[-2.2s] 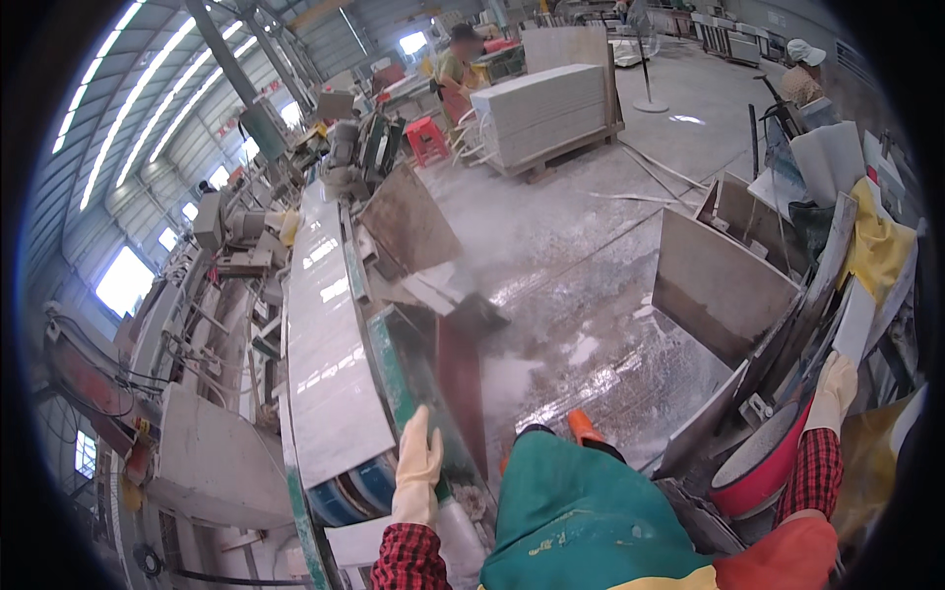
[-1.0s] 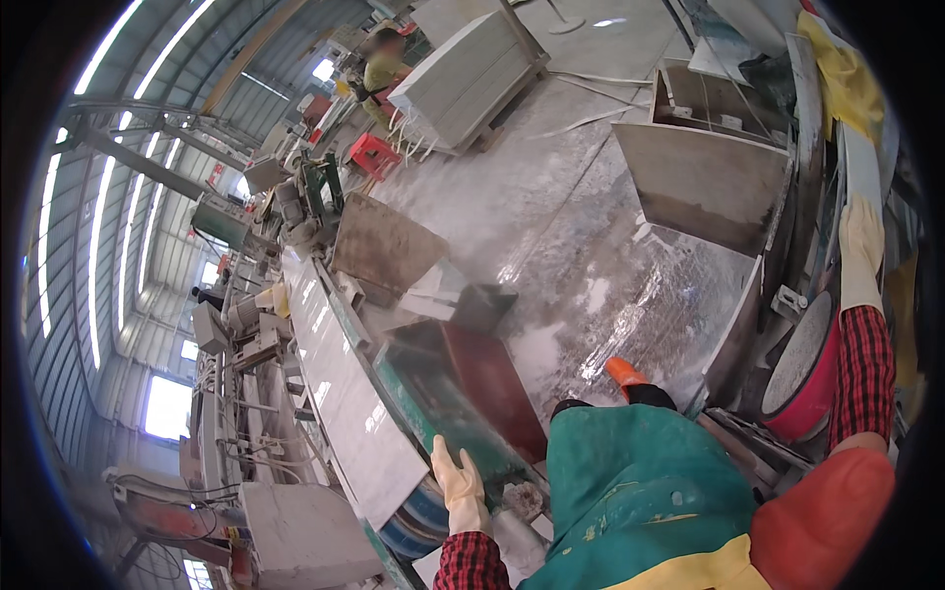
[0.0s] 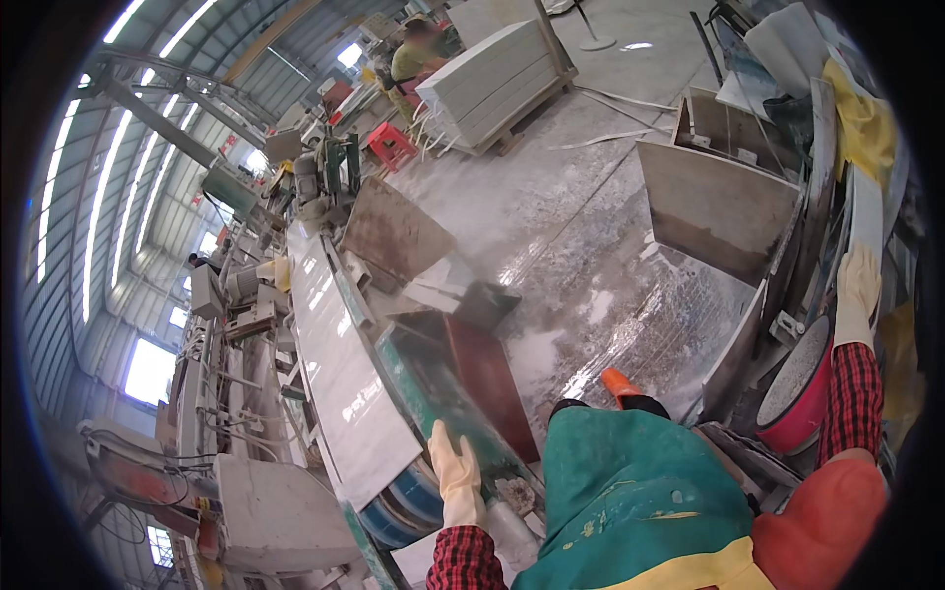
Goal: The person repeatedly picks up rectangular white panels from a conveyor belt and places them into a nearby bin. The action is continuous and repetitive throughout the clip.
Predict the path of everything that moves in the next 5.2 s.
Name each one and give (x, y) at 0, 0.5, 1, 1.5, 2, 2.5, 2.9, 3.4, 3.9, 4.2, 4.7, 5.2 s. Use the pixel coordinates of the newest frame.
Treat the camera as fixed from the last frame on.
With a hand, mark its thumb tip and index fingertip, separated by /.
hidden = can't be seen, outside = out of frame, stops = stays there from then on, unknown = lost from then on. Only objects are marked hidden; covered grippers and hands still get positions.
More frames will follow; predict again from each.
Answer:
white rectangular stone panel: (865, 229) (865, 229) (865, 229) (865, 229) (865, 229) (865, 229) (865, 229) (865, 229) (865, 243) (865, 233) (780, 169) (412, 456)
left hand: (461, 440)/(439, 424) (465, 439)/(439, 422) (464, 438)/(440, 421) (464, 439)/(441, 423) (466, 437)/(442, 422) (467, 436)/(442, 421) (468, 435)/(442, 421) (467, 436)/(442, 421) (468, 436)/(442, 421) (471, 435)/(445, 420) (450, 430)/(439, 418) (422, 474)/(414, 461)
right hand: (852, 254)/(861, 241) (851, 260)/(859, 248) (851, 265)/(859, 250) (848, 273)/(859, 258) (847, 280)/(858, 264) (843, 288)/(856, 270) (842, 295)/(856, 274) (839, 305)/(854, 279) (832, 310)/(858, 282) (845, 304)/(863, 273) (771, 259)/(779, 215) (476, 460)/(433, 459)

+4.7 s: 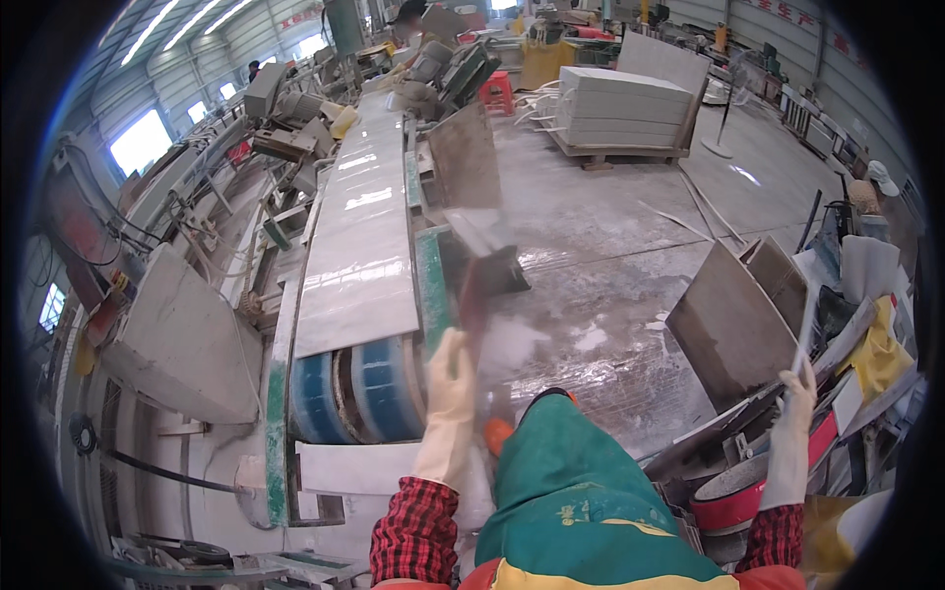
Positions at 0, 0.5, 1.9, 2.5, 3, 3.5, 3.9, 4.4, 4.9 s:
white rectangular stone panel: (806, 332) (414, 351) (354, 359) (353, 356) (352, 356) (353, 352) (356, 347) (352, 338) (352, 338)
left hand: (468, 350)/(460, 333) (419, 376)/(413, 359) (352, 372)/(345, 367) (349, 369)/(348, 367) (346, 367)/(345, 362) (348, 360)/(354, 372) (353, 375)/(352, 392) (465, 375)/(457, 346) (466, 372)/(459, 345)
right hand: (784, 374)/(800, 353) (493, 390)/(452, 366) (667, 399)/(672, 374) (669, 400)/(673, 376) (677, 400)/(681, 376) (687, 413)/(692, 392) (775, 411)/(783, 392) (811, 427)/(824, 423) (809, 428)/(824, 424)

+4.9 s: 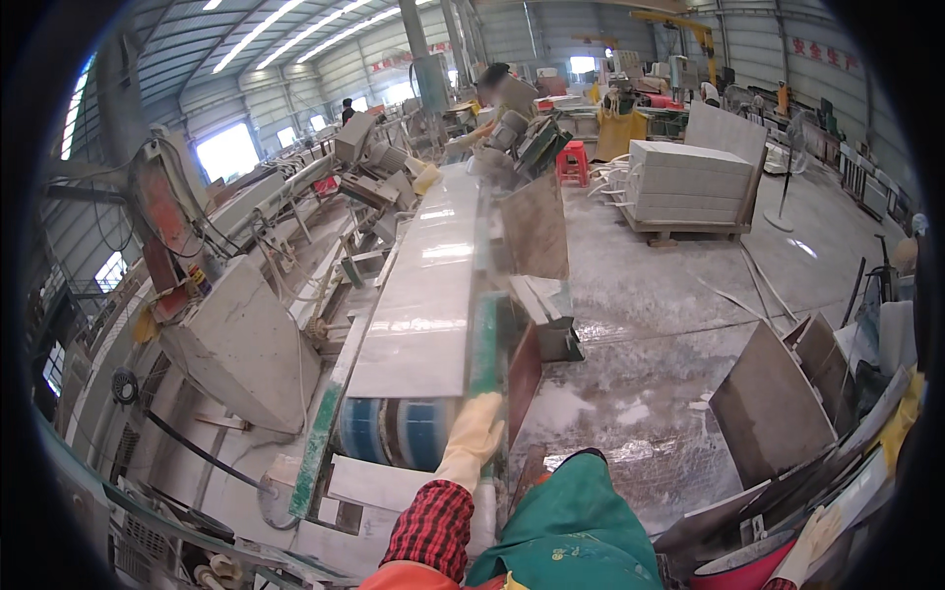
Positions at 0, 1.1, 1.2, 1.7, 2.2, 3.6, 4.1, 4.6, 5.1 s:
white rectangular stone panel: (856, 494) (856, 494) (856, 494) (856, 494) (848, 502) (542, 340) (387, 412) (399, 403) (402, 397)
left hand: (501, 422)/(499, 397) (500, 422)/(498, 399) (500, 422)/(498, 398) (502, 423)/(499, 397) (503, 422)/(500, 399) (503, 388)/(511, 382) (385, 423)/(378, 413) (399, 410)/(387, 406) (404, 403)/(392, 399)
right hand: (825, 510)/(841, 506) (811, 517)/(831, 513) (810, 519)/(830, 514) (807, 526)/(827, 523) (821, 526)/(825, 520) (600, 406)/(595, 363) (529, 416)/(521, 382) (821, 458)/(830, 444) (836, 490)/(846, 477)

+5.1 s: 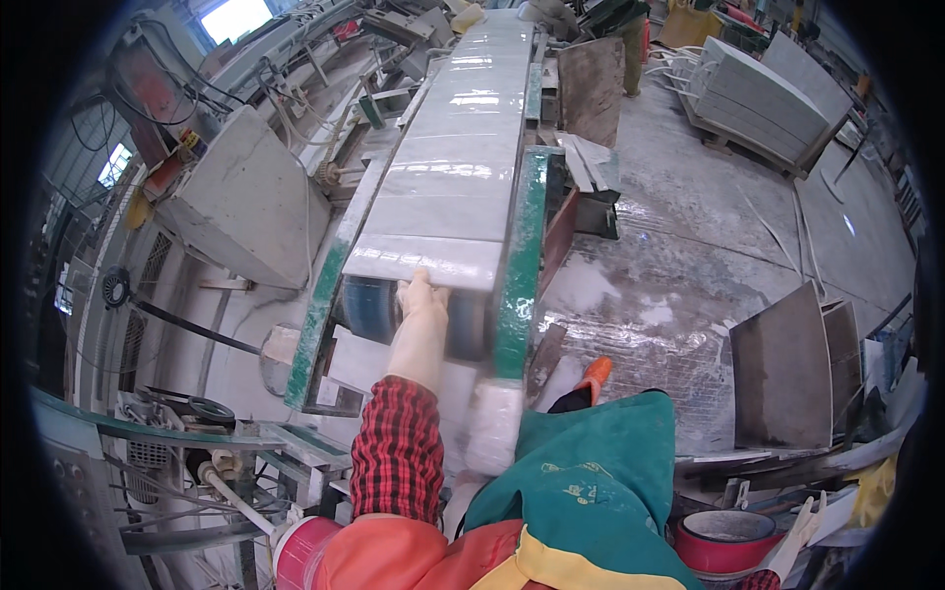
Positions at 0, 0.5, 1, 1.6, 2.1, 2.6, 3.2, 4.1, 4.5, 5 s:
white rectangular stone panel: (422, 261) (426, 255) (424, 258) (430, 256) (426, 254) (430, 244) (423, 234) stops
white rectangular stone panel: (833, 516) (833, 516) (833, 516) (833, 516) (833, 516) (833, 516) (833, 516) (833, 516) (833, 516) (781, 545)
left hand: (424, 267)/(410, 261) (431, 269)/(433, 278) (397, 267)/(414, 282) (399, 261)/(407, 265) (393, 259)/(398, 266) (398, 250)/(409, 261) (441, 256)/(430, 239) (444, 251)/(437, 233) (443, 249)/(437, 233) (450, 247)/(444, 230)
right hand: (812, 500)/(824, 493) (805, 509)/(817, 500) (796, 526)/(811, 521) (781, 541)/(799, 535) (778, 548)/(797, 538) (800, 528)/(812, 530) (794, 531)/(809, 520) (787, 528)/(796, 525) (787, 515)/(801, 508) (844, 494)/(861, 494)

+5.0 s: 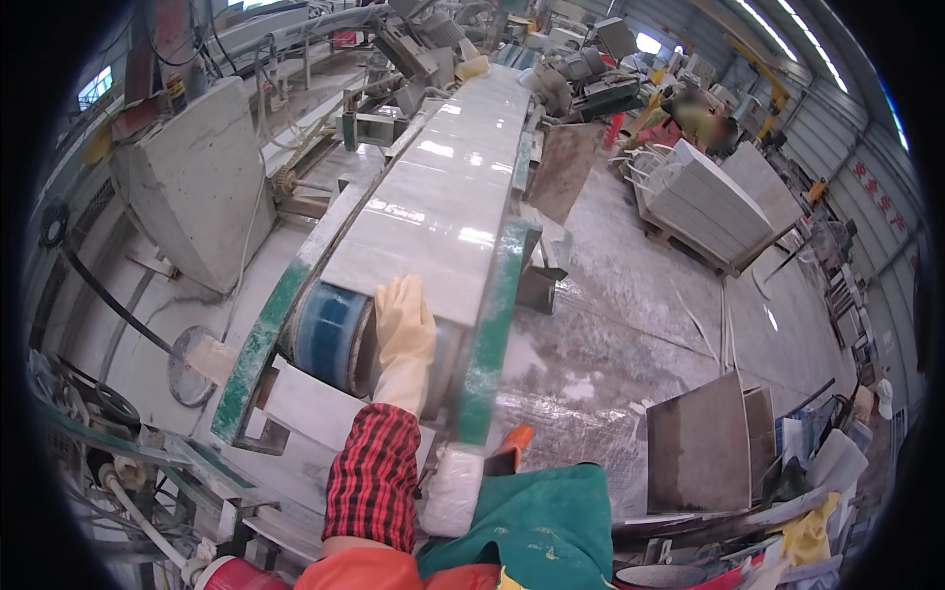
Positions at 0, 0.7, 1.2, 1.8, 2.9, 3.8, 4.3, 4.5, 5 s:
white rectangular stone panel: (723, 581) (593, 339) (373, 325) (381, 313) (385, 311) (388, 305) (392, 306) (393, 305) (418, 294)
left hand: (420, 299)/(417, 280) (539, 346)/(545, 333) (366, 337)/(351, 312) (378, 323)/(358, 306) (386, 320)/(374, 313) (365, 307)/(366, 315) (369, 317)/(366, 318) (368, 306)/(369, 325) (400, 300)/(383, 271)
right hand: (774, 538)/(791, 536) (608, 419)/(617, 367) (575, 397)/(583, 365) (702, 499)/(711, 491) (690, 490)/(698, 481) (694, 509)/(704, 501) (691, 508)/(701, 500) (692, 508)/(701, 500) (738, 566)/(748, 572)

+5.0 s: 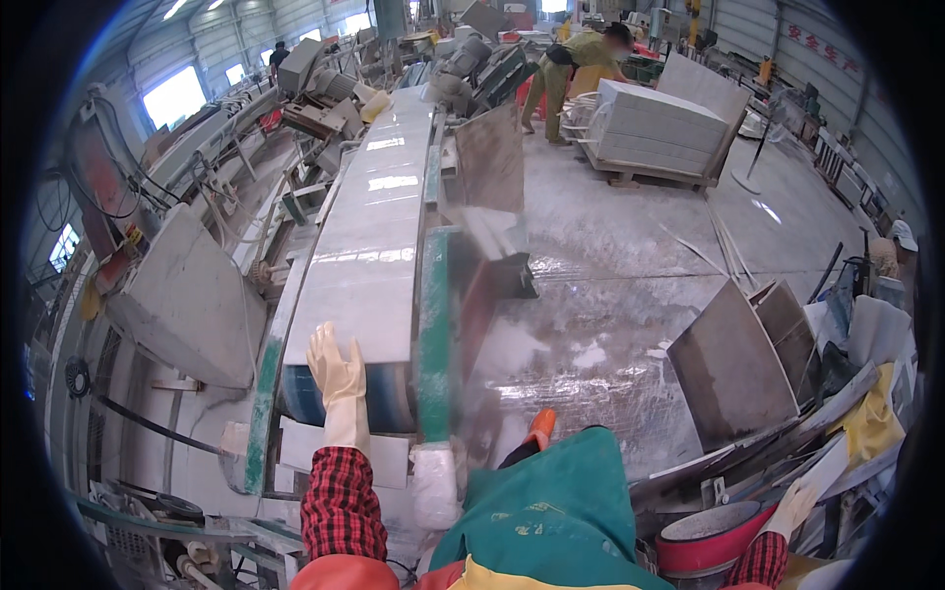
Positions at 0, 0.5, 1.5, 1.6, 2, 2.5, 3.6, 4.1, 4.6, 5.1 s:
white rectangular stone panel: (820, 472) (820, 472) (820, 472) (820, 472) (820, 472) (820, 472) (820, 472) (799, 503) (811, 503) (633, 326)
left hand: (350, 342)/(327, 324) (331, 333)/(310, 328) (326, 331)/(309, 328) (326, 333)/(310, 328) (338, 338)/(326, 329) (335, 330)/(327, 322) (345, 326)/(336, 318) (347, 337)/(340, 328) (324, 324)/(317, 323) (482, 323)/(496, 317)
right hand: (800, 483)/(814, 484) (790, 492)/(807, 492) (773, 498)/(793, 495) (771, 498)/(792, 495) (766, 495)/(786, 495) (759, 502)/(783, 499) (770, 491)/(791, 500) (752, 506)/(779, 509) (813, 475)/(820, 477) (600, 376)/(606, 334)

